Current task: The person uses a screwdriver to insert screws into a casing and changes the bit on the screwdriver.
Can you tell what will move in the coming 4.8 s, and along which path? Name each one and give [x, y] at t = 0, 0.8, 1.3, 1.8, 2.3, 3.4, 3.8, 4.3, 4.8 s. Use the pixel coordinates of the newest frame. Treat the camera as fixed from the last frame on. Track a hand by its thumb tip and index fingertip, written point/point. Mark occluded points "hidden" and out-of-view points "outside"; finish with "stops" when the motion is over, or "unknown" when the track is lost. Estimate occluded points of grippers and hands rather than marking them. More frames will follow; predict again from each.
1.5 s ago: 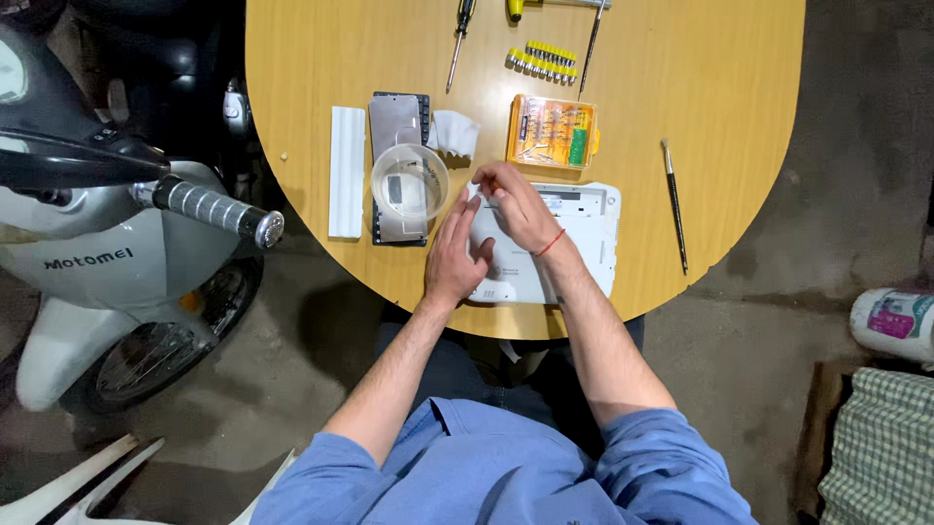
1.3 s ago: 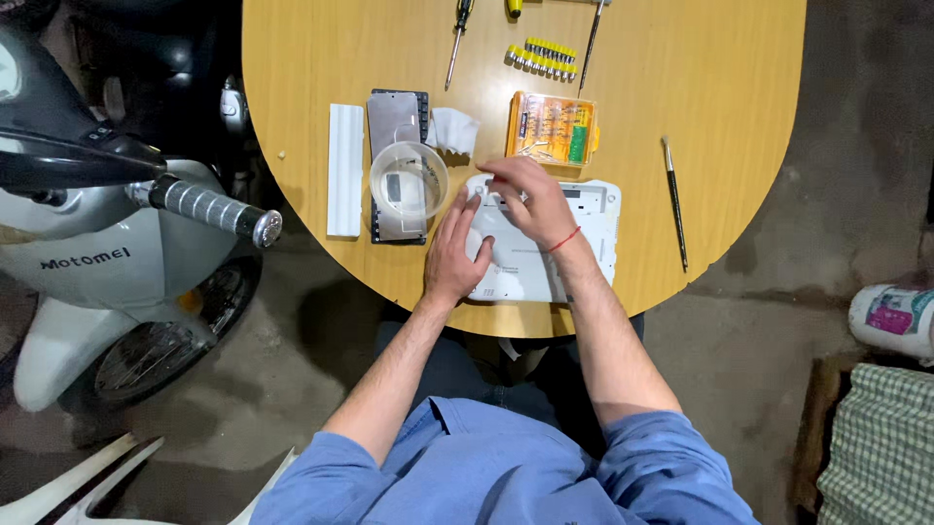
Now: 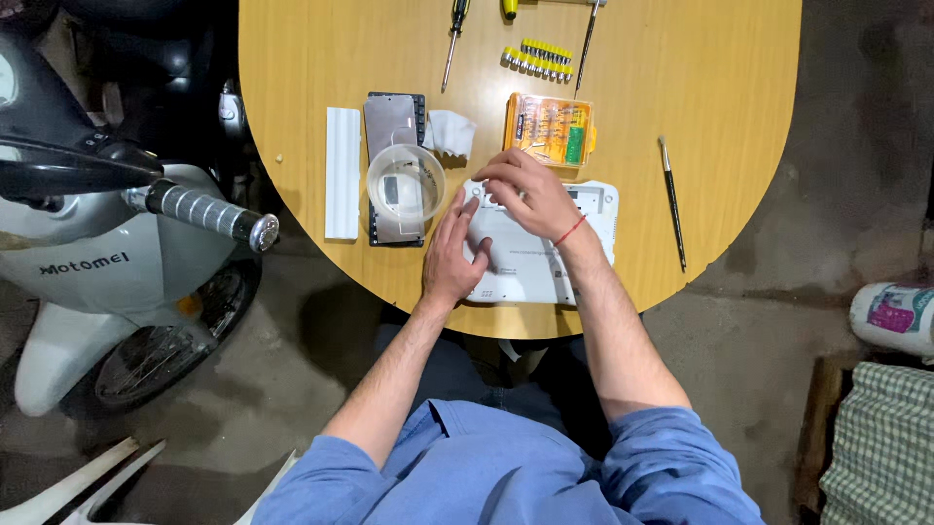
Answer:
left hand: [490, 238]/[478, 198] [489, 238]/[480, 200] [487, 240]/[477, 198] [509, 186]/[502, 178] [493, 187]/[495, 176] stops
right hand: [488, 177]/[477, 178] [486, 178]/[476, 184] [473, 192]/[484, 174] [488, 182]/[499, 175] [644, 209]/[640, 207] [630, 219]/[614, 217] stops

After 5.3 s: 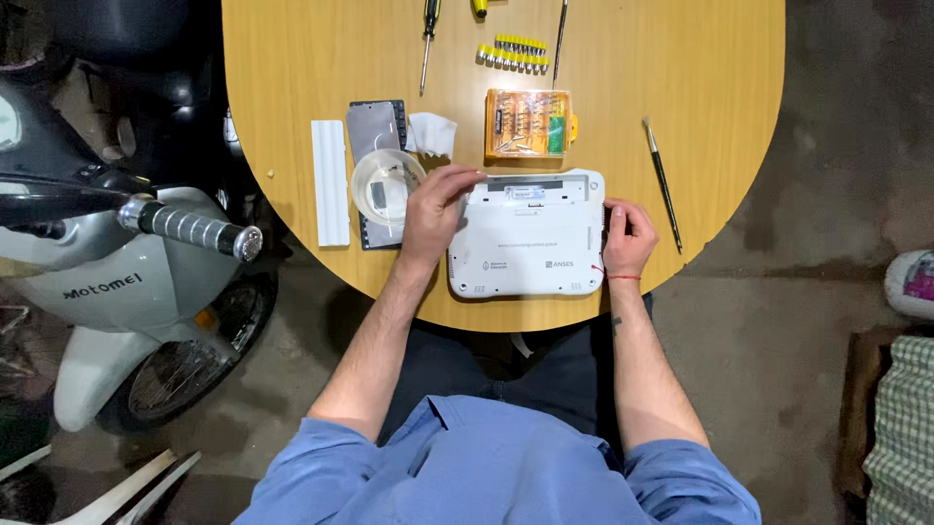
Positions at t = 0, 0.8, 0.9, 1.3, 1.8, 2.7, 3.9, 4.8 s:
orange and red screwdriver: hidden [483, 178] [478, 178] [472, 174] [504, 182] [511, 180] stops
left hand: [465, 181]/[483, 175] [479, 191]/[488, 184] [471, 184]/[483, 186] [468, 173]/[477, 156] [505, 178]/[511, 164] [513, 184]/[519, 169] [523, 187]/[522, 168] [522, 185]/[525, 160]

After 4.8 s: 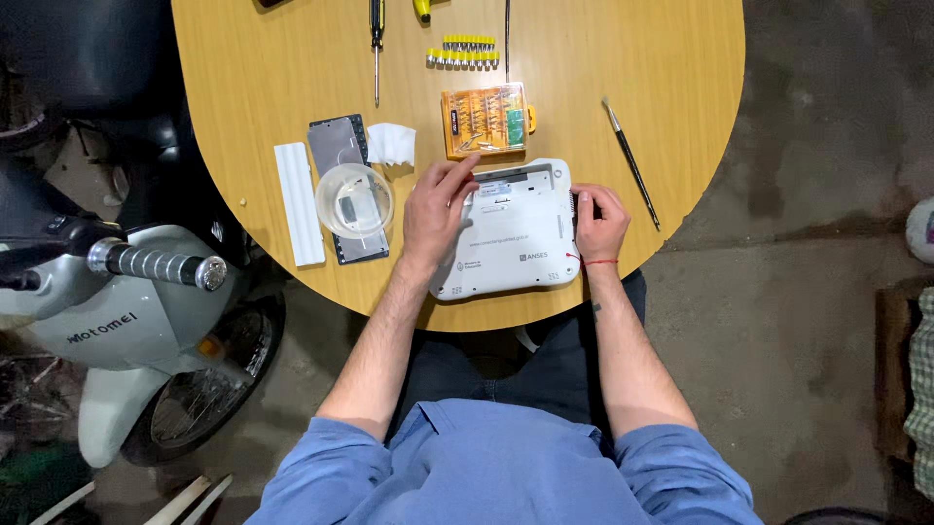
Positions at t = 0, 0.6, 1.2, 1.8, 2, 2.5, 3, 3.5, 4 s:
orange and red screwdriver: [470, 178] [465, 181] [462, 180] [447, 181] [449, 181] [468, 181] [466, 185] [457, 182] [458, 183]
left hand: [479, 184]/[478, 158] [485, 184]/[472, 171] [466, 185]/[474, 162] [472, 185]/[452, 174] [472, 186]/[455, 174] [468, 190]/[479, 168] [483, 190]/[472, 181] [481, 186]/[462, 176] [479, 187]/[464, 176]

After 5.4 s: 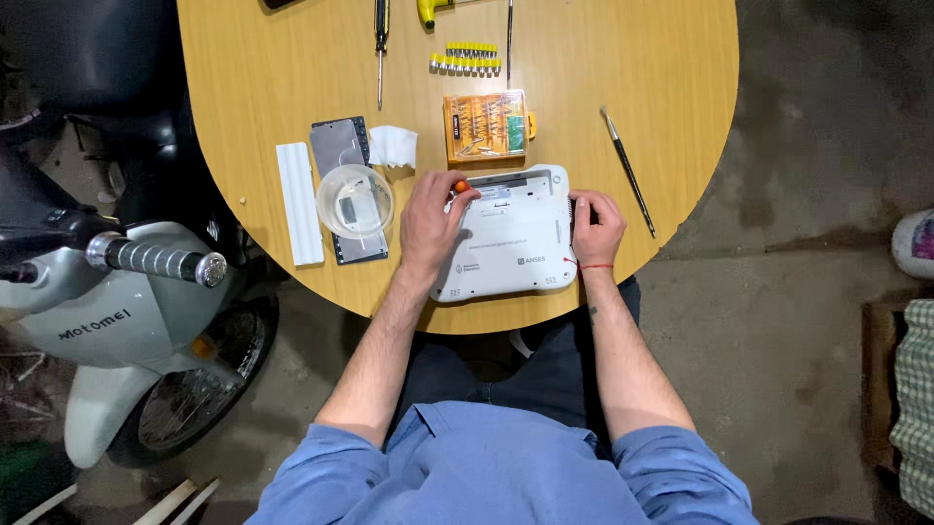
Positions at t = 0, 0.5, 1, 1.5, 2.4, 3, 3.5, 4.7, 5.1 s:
left hand: [481, 193]/[465, 180] [478, 191]/[467, 172] [479, 190]/[479, 177] [463, 183]/[484, 164] [486, 190]/[472, 178] [483, 190]/[465, 178] [483, 191]/[466, 179] [483, 188]/[479, 174] [486, 185]/[462, 181]

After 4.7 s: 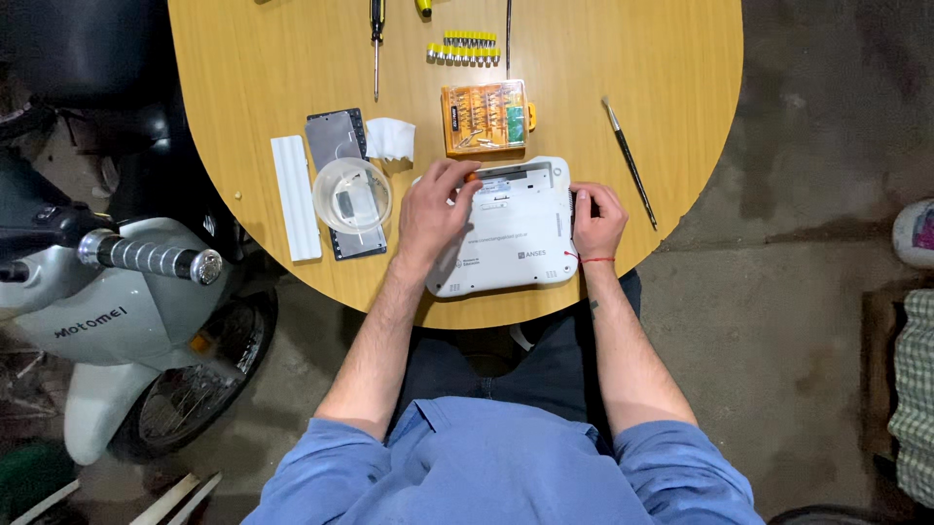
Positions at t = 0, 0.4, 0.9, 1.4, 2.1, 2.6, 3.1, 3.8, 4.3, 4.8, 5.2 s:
orange and red screwdriver: [471, 178] [457, 178] [451, 186] [459, 214] [497, 216] [522, 220] [522, 225] [527, 226] [527, 225] [530, 219] [531, 211]
small metal screwdriver bit: hidden hidden [469, 165] [442, 175] [466, 200] [459, 115] hidden hidden hidden hidden hidden
small metal screwdriver bit: hidden hidden hidden hidden hidden hidden hidden hidden hidden [491, 150] [497, 194]
left hand: [482, 182]/[478, 167] [485, 178]/[460, 174] [440, 198]/[439, 179] [457, 219]/[459, 186] [461, 190]/[468, 186] [463, 122]/[462, 116] [487, 121]/[479, 126] [483, 144]/[478, 142] [482, 156]/[478, 151] [497, 156]/[492, 153] [491, 192]/[489, 183]
right hand: [585, 188]/[570, 189] [584, 188]/[570, 189] [584, 188]/[569, 189] [593, 191]/[580, 186] [502, 219]/[495, 210] [521, 221]/[517, 213] [522, 225]/[516, 220] [527, 225]/[521, 220] [528, 223]/[521, 217] [530, 218]/[523, 212] [529, 212]/[526, 201]

